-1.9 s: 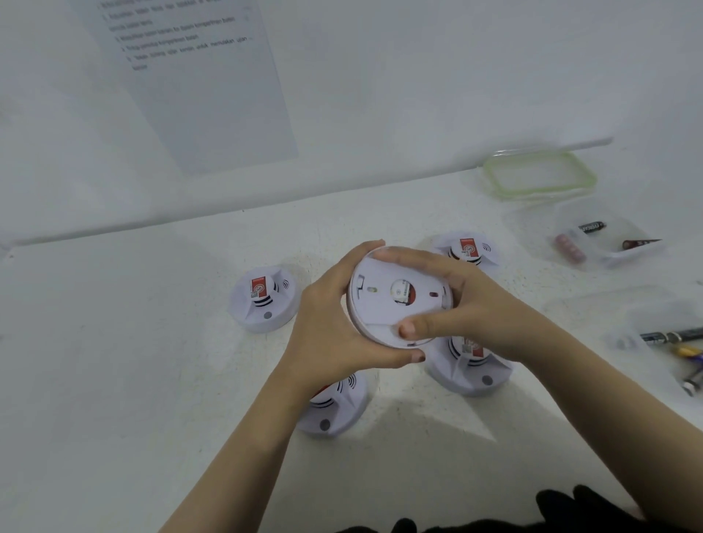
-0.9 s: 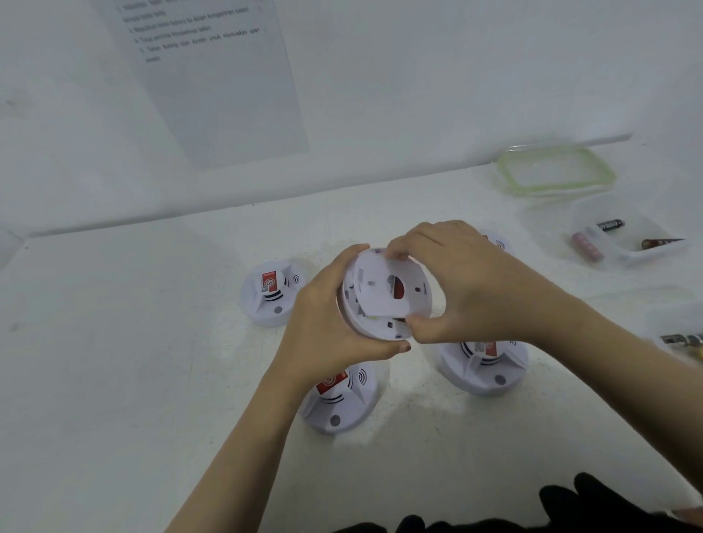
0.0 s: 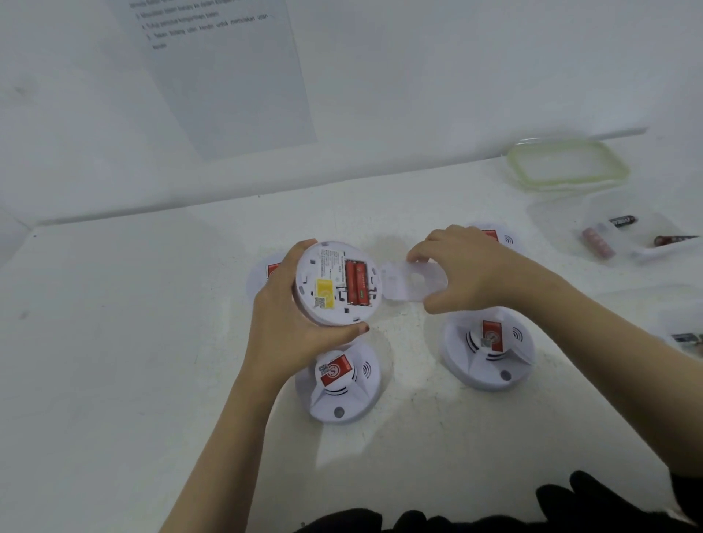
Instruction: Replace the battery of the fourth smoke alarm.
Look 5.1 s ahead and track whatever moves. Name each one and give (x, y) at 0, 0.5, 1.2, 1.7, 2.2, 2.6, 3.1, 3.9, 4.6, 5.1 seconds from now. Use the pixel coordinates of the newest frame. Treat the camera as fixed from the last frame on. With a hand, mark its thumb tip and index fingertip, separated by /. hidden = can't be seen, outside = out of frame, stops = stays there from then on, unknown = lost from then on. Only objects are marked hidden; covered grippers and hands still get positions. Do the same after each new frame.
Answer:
white round smoke alarm: (337, 284) (365, 281) (540, 261) (667, 264) outside outside outside outside outside (672, 245)
red AA battery: (361, 282) (385, 274) (534, 261) (619, 258) (664, 269) (692, 264) outside outside stops
red AA battery: (351, 281) (376, 276) (537, 260) (638, 260) (673, 274) outside (673, 268) outside outside outside
left hand: (371, 327)/(333, 249) (403, 330)/(347, 252) (568, 329)/(516, 209) (701, 344)/(641, 205) outside outside outside/(699, 216) outside outside/(686, 220) outside/(646, 203)
right hand: (420, 299)/(403, 257) (408, 290)/(385, 240) (574, 263)/(566, 233) outside/(686, 222) outside outside outside outside outside outside/(696, 239)

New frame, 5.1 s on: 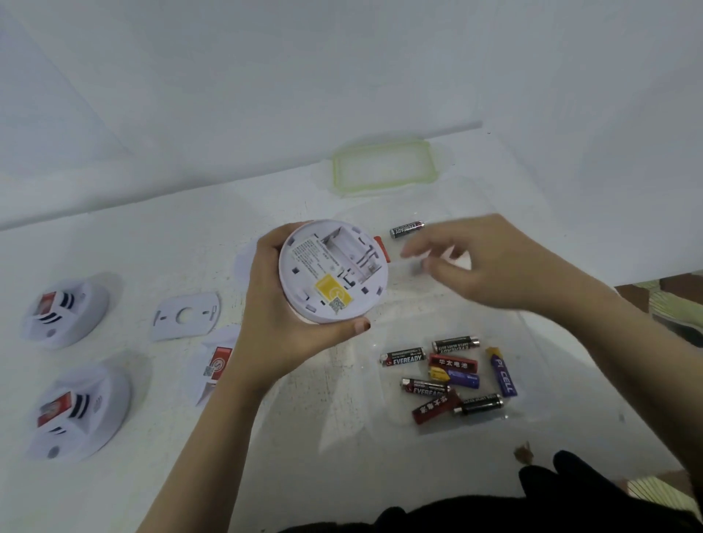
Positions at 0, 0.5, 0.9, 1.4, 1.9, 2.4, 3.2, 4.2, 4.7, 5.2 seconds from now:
white round smoke alarm: (333, 271) (317, 261) (331, 264) (347, 263) (359, 278) (334, 247) (330, 250) (317, 262) (308, 282) (204, 314)
black Eveready AA battery: (406, 229) (404, 228) (377, 217) (373, 237) (387, 262) (356, 229) (350, 236) (339, 232) (331, 246) (231, 275)
red AA battery: hidden hidden hidden hidden hidden hidden (415, 248) (349, 259) (324, 270) (223, 298)
left hand: (366, 319)/(315, 229) (351, 303)/(295, 220) (362, 307)/(312, 220) (378, 310)/(325, 213) (385, 321)/(336, 224) (363, 291)/(314, 205) (359, 290)/(314, 213) (352, 304)/(292, 216) (341, 334)/(282, 233) (250, 374)/(178, 253)
right hand: (422, 257)/(398, 258) (414, 227)/(409, 229) (370, 203)/(375, 190) (363, 223)/(352, 216) (391, 242)/(365, 221) (422, 234)/(417, 233) (415, 247)/(422, 246) (367, 261)/(337, 242) (348, 291)/(313, 255) (249, 320)/(208, 297)

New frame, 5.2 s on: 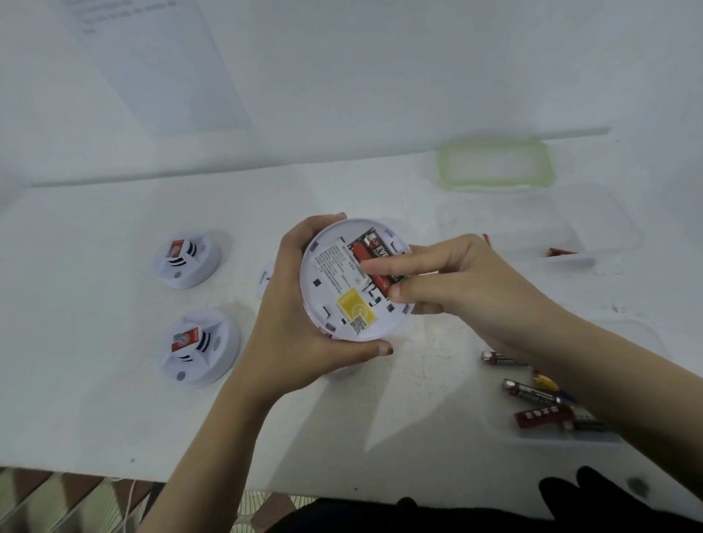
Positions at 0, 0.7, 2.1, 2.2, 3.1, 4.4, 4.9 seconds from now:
white round smoke alarm: (357, 279) (151, 290) (167, 296) (168, 298) (149, 287) (209, 279) (218, 278)
white plastic mounting plate: (267, 280) (313, 280) (256, 288) (261, 289) (267, 279) hidden hidden
black Eveready AA battery: (379, 248) (176, 271) hidden hidden hidden hidden hidden
red AA battery: (372, 268) (166, 279) hidden hidden hidden hidden hidden
left hand: (391, 343)/(341, 220) (184, 340)/(142, 242) (165, 357)/(186, 256) (162, 357)/(186, 258) (166, 343)/(160, 244) (211, 334)/(205, 244) (223, 329)/(201, 239)
right hand: (390, 292)/(363, 265) (287, 294)/(302, 275) (156, 327)/(155, 256) (153, 327)/(156, 261) (135, 316)/(151, 244) (204, 298)/(226, 233) (209, 315)/(229, 234)

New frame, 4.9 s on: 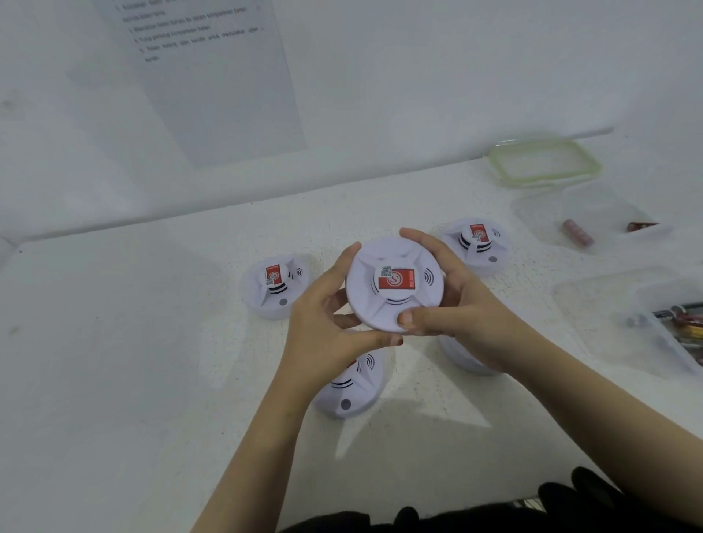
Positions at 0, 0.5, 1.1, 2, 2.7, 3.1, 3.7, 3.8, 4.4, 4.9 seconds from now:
white round smoke alarm: (394, 284) (396, 285) (388, 284) (383, 288) (385, 292) (385, 294) (388, 286) (386, 285) (384, 277) (381, 241)
left hand: (401, 339)/(367, 247) (402, 342)/(370, 248) (392, 343)/(367, 250) (375, 334)/(361, 253) (371, 330)/(358, 258) (368, 331)/(358, 261) (367, 328)/(357, 259) (370, 326)/(356, 258) (376, 336)/(360, 248) (378, 287)/(353, 211)
right hand: (401, 322)/(396, 237) (402, 324)/(398, 240) (400, 325)/(394, 241) (422, 318)/(399, 243) (421, 323)/(398, 247) (417, 324)/(398, 251) (417, 331)/(397, 248) (417, 337)/(395, 245) (415, 327)/(397, 244) (411, 281)/(392, 213)

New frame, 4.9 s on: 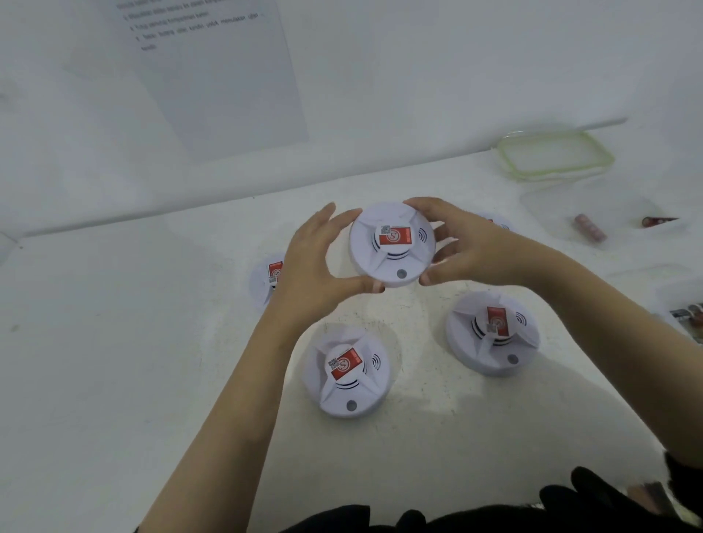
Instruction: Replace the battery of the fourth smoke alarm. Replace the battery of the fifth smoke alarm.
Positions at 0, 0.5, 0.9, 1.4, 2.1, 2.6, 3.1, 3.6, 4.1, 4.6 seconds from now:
white round smoke alarm: (392, 244) (383, 267) (385, 272) stops
white round smoke alarm: (272, 280) (272, 280) (281, 284) (368, 230) (396, 290) (402, 302) (412, 316) (412, 369) (428, 406) (488, 473)
white plastic mounting plate: hidden hidden hidden (384, 221) (398, 274) (400, 287) (408, 295) (407, 335) (415, 357) (445, 399)
left hand: (385, 286)/(358, 207) (374, 298)/(354, 242) (313, 302)/(288, 236) (398, 268)/(344, 203) (422, 336)/(388, 232) (413, 343)/(392, 245) (429, 357)/(399, 245) (428, 394)/(404, 282) (444, 424)/(412, 302) (465, 456)/(442, 346)
right hand: (419, 279)/(399, 209) (408, 299)/(391, 255) (403, 287)/(391, 242) (411, 217)/(389, 189) (398, 322)/(372, 246) (406, 333)/(370, 261) (417, 342)/(386, 261) (428, 377)/(371, 301) (433, 396)/(375, 316) (456, 427)/(412, 351)

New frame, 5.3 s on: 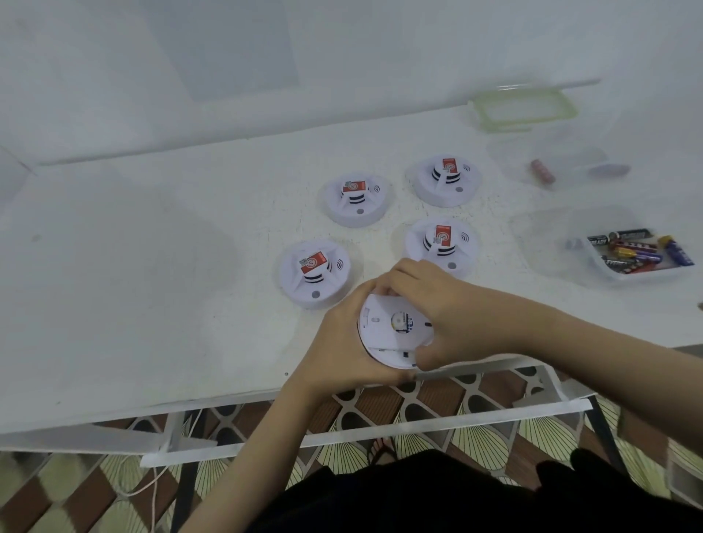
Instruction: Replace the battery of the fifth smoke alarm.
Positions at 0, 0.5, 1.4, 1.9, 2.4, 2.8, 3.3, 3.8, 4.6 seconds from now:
white round smoke alarm: (398, 326) (396, 326) (402, 322) (399, 323) (399, 320) (397, 319) (405, 311) (398, 309) (398, 265)
white plastic mounting plate: (401, 322) (399, 322) (403, 318) (402, 317) (402, 315) (400, 314) (395, 370) (423, 314) (467, 300)
left hand: (414, 366)/(399, 289) (412, 369)/(396, 299) (405, 366)/(396, 284) (405, 365)/(391, 288) (405, 361)/(392, 281) (405, 357)/(389, 284) (392, 333)/(392, 275) (407, 352)/(393, 279) (405, 312)/(389, 232)
right hand: (407, 356)/(371, 290) (405, 364)/(372, 298) (407, 348)/(376, 280) (408, 357)/(371, 276) (402, 348)/(370, 271) (402, 344)/(372, 285) (399, 359)/(372, 362) (421, 312)/(418, 295) (440, 276)/(432, 240)

